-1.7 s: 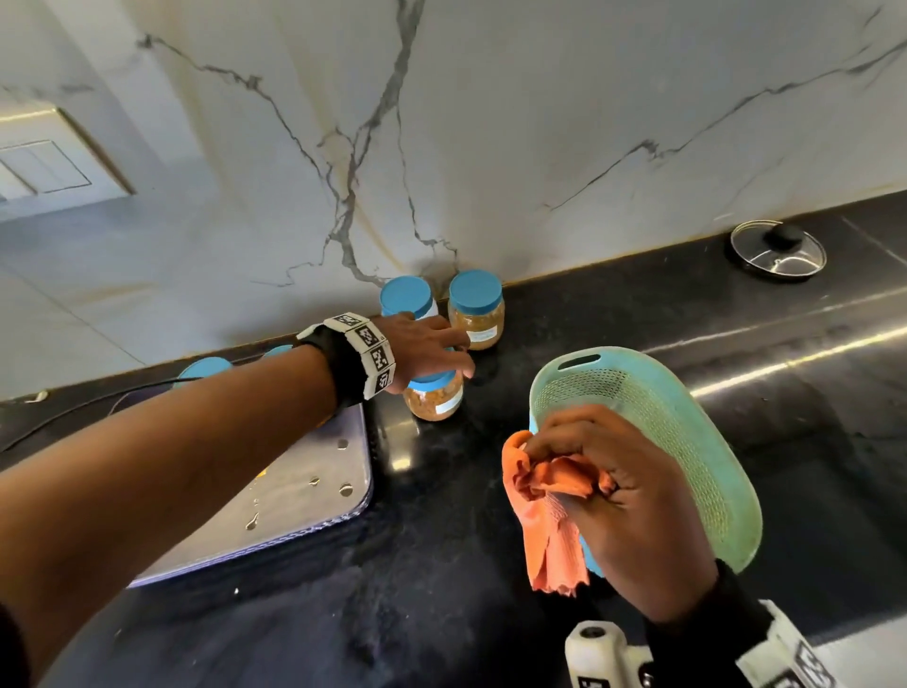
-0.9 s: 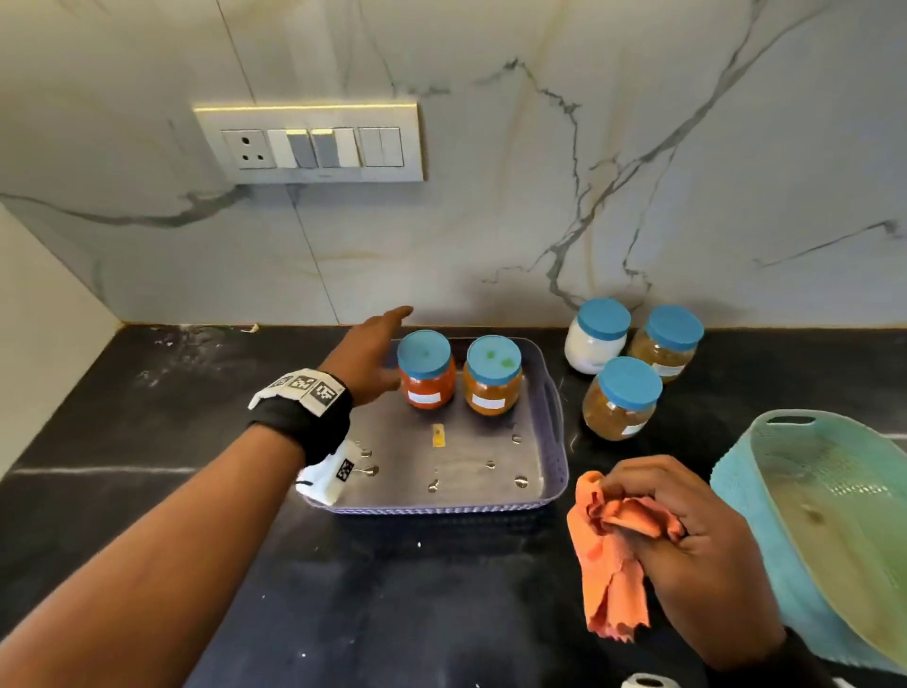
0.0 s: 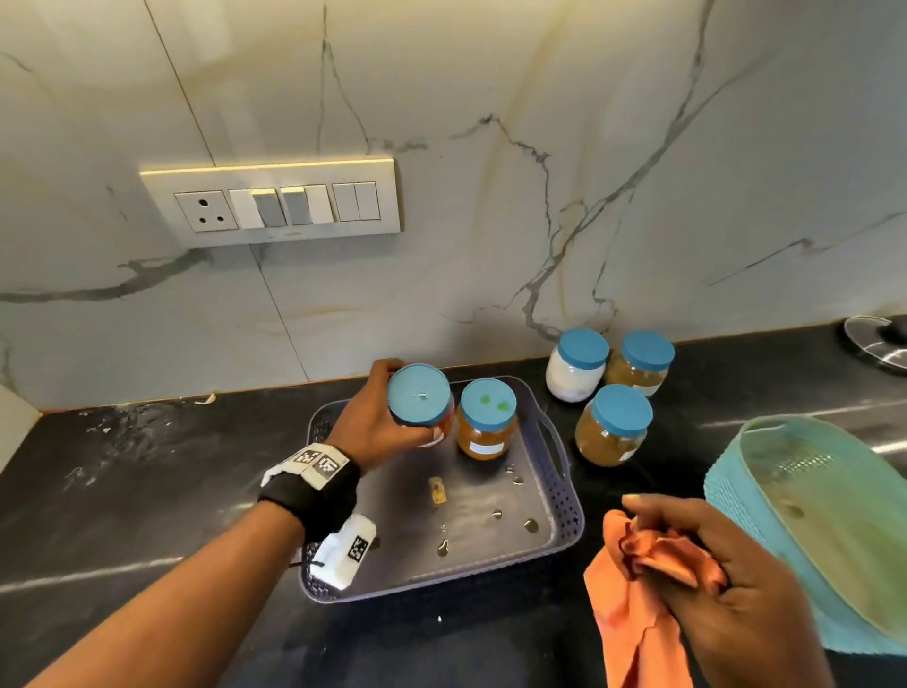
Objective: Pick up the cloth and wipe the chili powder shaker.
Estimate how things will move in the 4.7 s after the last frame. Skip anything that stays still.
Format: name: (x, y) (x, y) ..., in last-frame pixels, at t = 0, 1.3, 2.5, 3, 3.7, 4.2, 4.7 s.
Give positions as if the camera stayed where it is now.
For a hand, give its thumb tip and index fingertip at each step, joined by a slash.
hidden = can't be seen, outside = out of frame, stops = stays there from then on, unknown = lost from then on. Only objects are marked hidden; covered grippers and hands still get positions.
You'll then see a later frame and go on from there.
orange cloth: (642, 599) (764, 628) (677, 655) (586, 611) (632, 646) (719, 640) (646, 663)
blue-lidded jar of red chili powder: (421, 406) (661, 606) (579, 654) (535, 644) (549, 669) (547, 667) (553, 654)
left hand: (443, 435)/(408, 368) (694, 662)/(657, 518) outside/(568, 553) outside/(540, 537) outside/(550, 560) (599, 672)/(524, 536) (533, 558)/(536, 510)
right hand: (628, 574)/(629, 512) (744, 600)/(712, 571) (654, 629)/(644, 609) (584, 599)/(565, 563) (624, 630)/(590, 591) (668, 599)/(674, 557) (642, 658)/(592, 611)

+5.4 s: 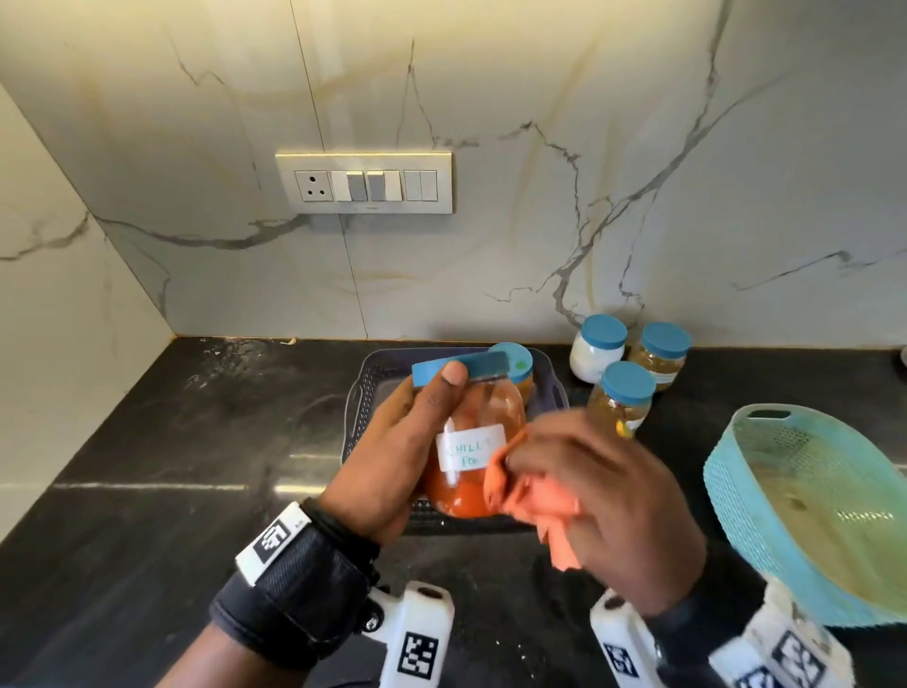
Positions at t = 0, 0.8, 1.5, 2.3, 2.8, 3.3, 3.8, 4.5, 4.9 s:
orange cloth: (537, 501) (543, 466) (479, 507) (554, 446) (666, 461) (631, 532) (632, 540) (652, 454) (629, 503)
blue-lidded jar of red chili powder: (471, 436) (465, 446) (437, 422) (479, 432) (563, 448) (593, 452) (564, 441) (568, 449) (558, 429)
left hand: (462, 374)/(498, 382) (450, 375)/(478, 380) (427, 374)/(445, 366) (465, 375)/(492, 367) (555, 391)/(569, 384) (605, 394)/(579, 378) (566, 354)/(551, 363) (566, 372)/(555, 360) (588, 370)/(528, 351)
right hand: (535, 480)/(513, 460) (525, 442)/(516, 422) (495, 499)/(467, 474) (543, 424)/(529, 396) (651, 422)/(639, 400) (634, 532)/(614, 500) (648, 535)/(615, 517) (634, 426)/(627, 408) (610, 482)/(609, 466)

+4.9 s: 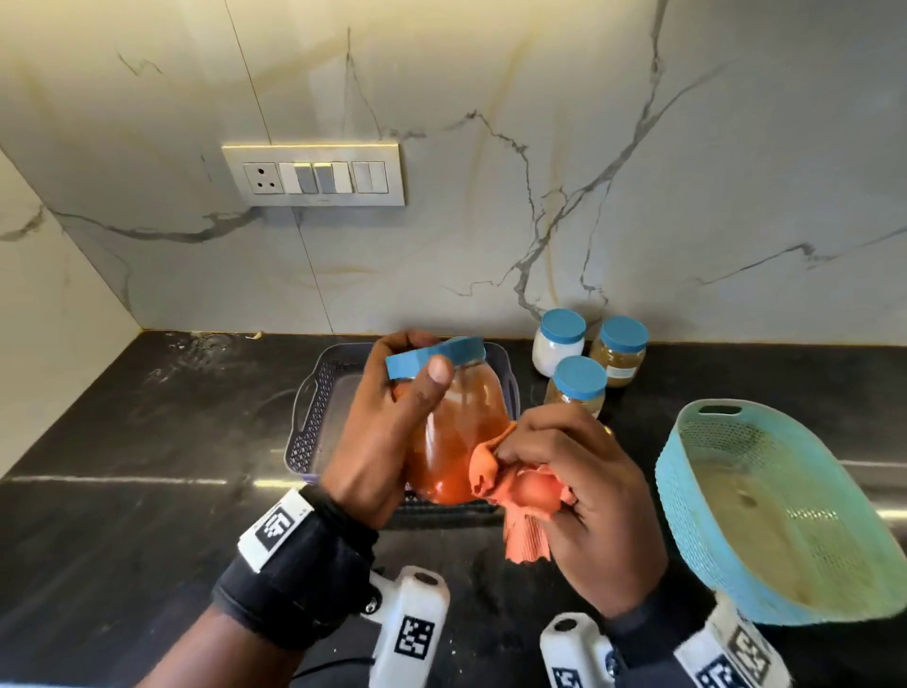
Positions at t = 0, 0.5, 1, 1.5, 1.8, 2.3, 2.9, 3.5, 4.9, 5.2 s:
orange cloth: (520, 496) (496, 525) (511, 521) (529, 462) (501, 513) (488, 511) (500, 524) (514, 547) (745, 498) (748, 494)
blue-lidded jar of red chili powder: (451, 421) (444, 429) (434, 423) (459, 454) (455, 445) (437, 414) (442, 432) (462, 437) (652, 384) (640, 396)
left hand: (464, 361)/(438, 343) (448, 394)/(436, 350) (423, 388)/(414, 340) (468, 421)/(451, 369) (464, 409)/(448, 365) (450, 389)/(422, 345) (455, 403)/(427, 357) (462, 414)/(451, 349) (627, 369)/(684, 370) (612, 386)/(666, 384)
right hand: (507, 475)/(500, 459) (505, 507)/(476, 486) (507, 486)/(496, 469) (532, 430)/(502, 396) (499, 497)/(480, 470) (473, 512)/(470, 491) (511, 508)/(477, 490) (518, 551)/(496, 515) (733, 486)/(726, 470) (731, 482)/(728, 467)

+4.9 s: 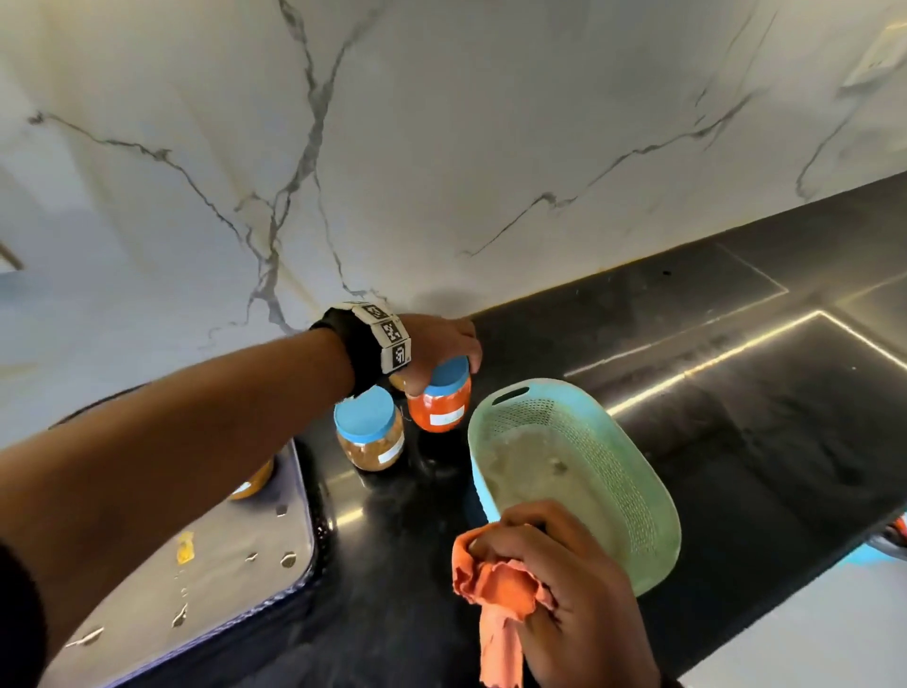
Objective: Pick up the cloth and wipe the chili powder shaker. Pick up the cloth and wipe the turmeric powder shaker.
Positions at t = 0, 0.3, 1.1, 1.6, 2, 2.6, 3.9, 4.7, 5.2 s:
orange cloth: (499, 593) (506, 574) (309, 618) (293, 629) (280, 637) (260, 650) outside outside outside
blue-lidded jar of red chili powder: (439, 396) (436, 408) (426, 409) stops
blue-lidded jar of yellow turmeric powder: (252, 479) (252, 479) (252, 479) (239, 451) (242, 448) (155, 540) outside (10, 664) (12, 663)
left hand: (406, 393)/(466, 369) (400, 413)/(457, 385) (114, 472)/(98, 413) (232, 505)/(208, 426) (240, 485)/(227, 417) (170, 612)/(101, 499) outside outside outside
right hand: (488, 574)/(474, 565) (491, 560)/(481, 548) (321, 602)/(272, 578) unknown

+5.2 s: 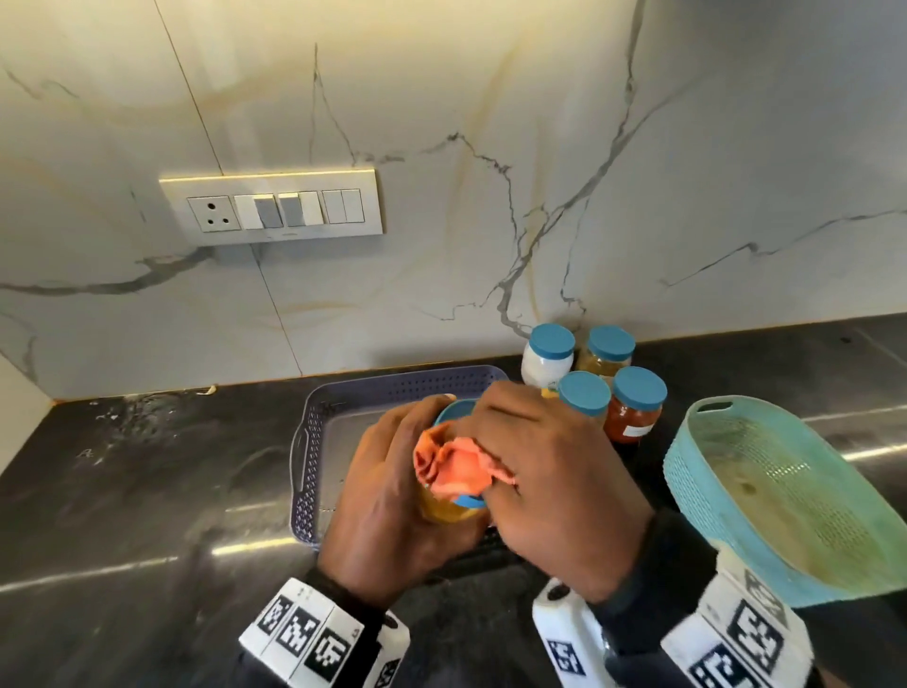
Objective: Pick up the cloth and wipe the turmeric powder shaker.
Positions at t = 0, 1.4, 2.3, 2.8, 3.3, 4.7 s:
orange cloth: (456, 465) (618, 486) (648, 513) (637, 490) (535, 557) (575, 482)
blue-lidded jar of yellow turmeric powder: (455, 464) (553, 515) (539, 488) (515, 502) (464, 481) (489, 468)
left hand: (497, 515)/(455, 403) (585, 571)/(554, 439) (587, 561)/(524, 426) (551, 509)/(488, 428) (475, 464)/(435, 419) (491, 434)/(479, 404)
right hand: (476, 467)/(456, 446) (595, 466)/(584, 447) (622, 493)/(617, 469) (623, 448)/(603, 412) (527, 546)/(504, 510) (563, 474)/(542, 444)

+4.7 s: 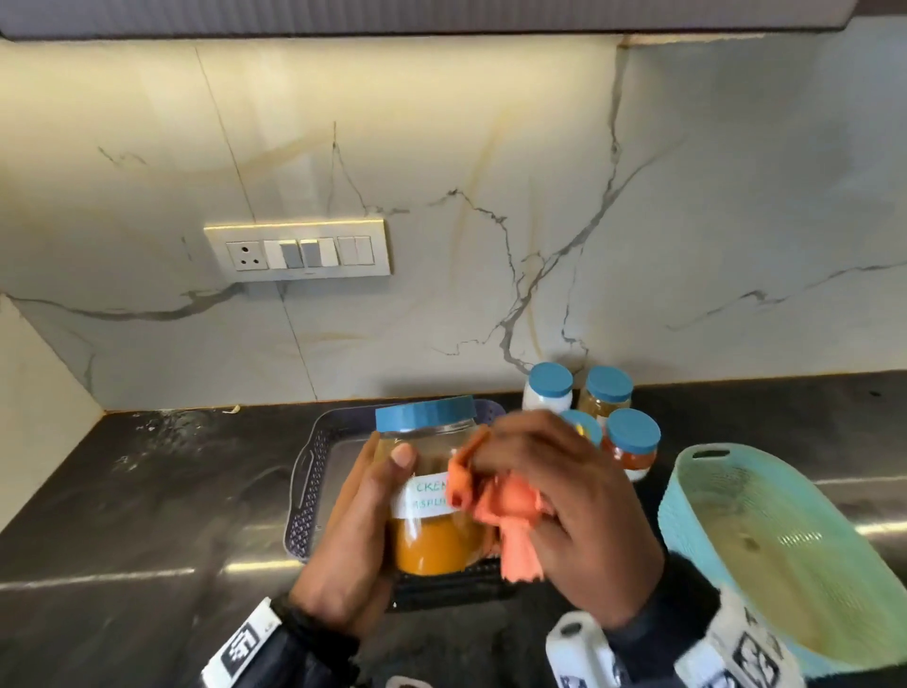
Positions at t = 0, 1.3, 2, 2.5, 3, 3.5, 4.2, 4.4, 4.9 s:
orange cloth: (502, 504) (548, 509) (690, 609) (748, 594) (746, 568) (683, 529) (669, 589) (694, 511) (661, 594)
blue-lidded jar of yellow turmeric powder: (432, 487) (479, 510) (589, 507) (649, 499) (643, 497) (621, 535) (590, 501) (618, 522) (618, 506)
left hand: (419, 453)/(441, 432) (481, 479)/(474, 442) (606, 473)/(572, 449) (685, 468)/(625, 439) (662, 457)/(624, 434) (640, 516)/(583, 435) (602, 480)/(554, 403) (628, 498)/(578, 421) (635, 486)/(586, 419)
right hand: (496, 497)/(471, 467) (548, 478)/(520, 448) (699, 591)/(661, 572) (722, 562)/(725, 539) (721, 528)/(717, 506) (666, 499)/(660, 467) (650, 568)/(644, 540) (670, 481)/(671, 457) (653, 579)/(644, 557)

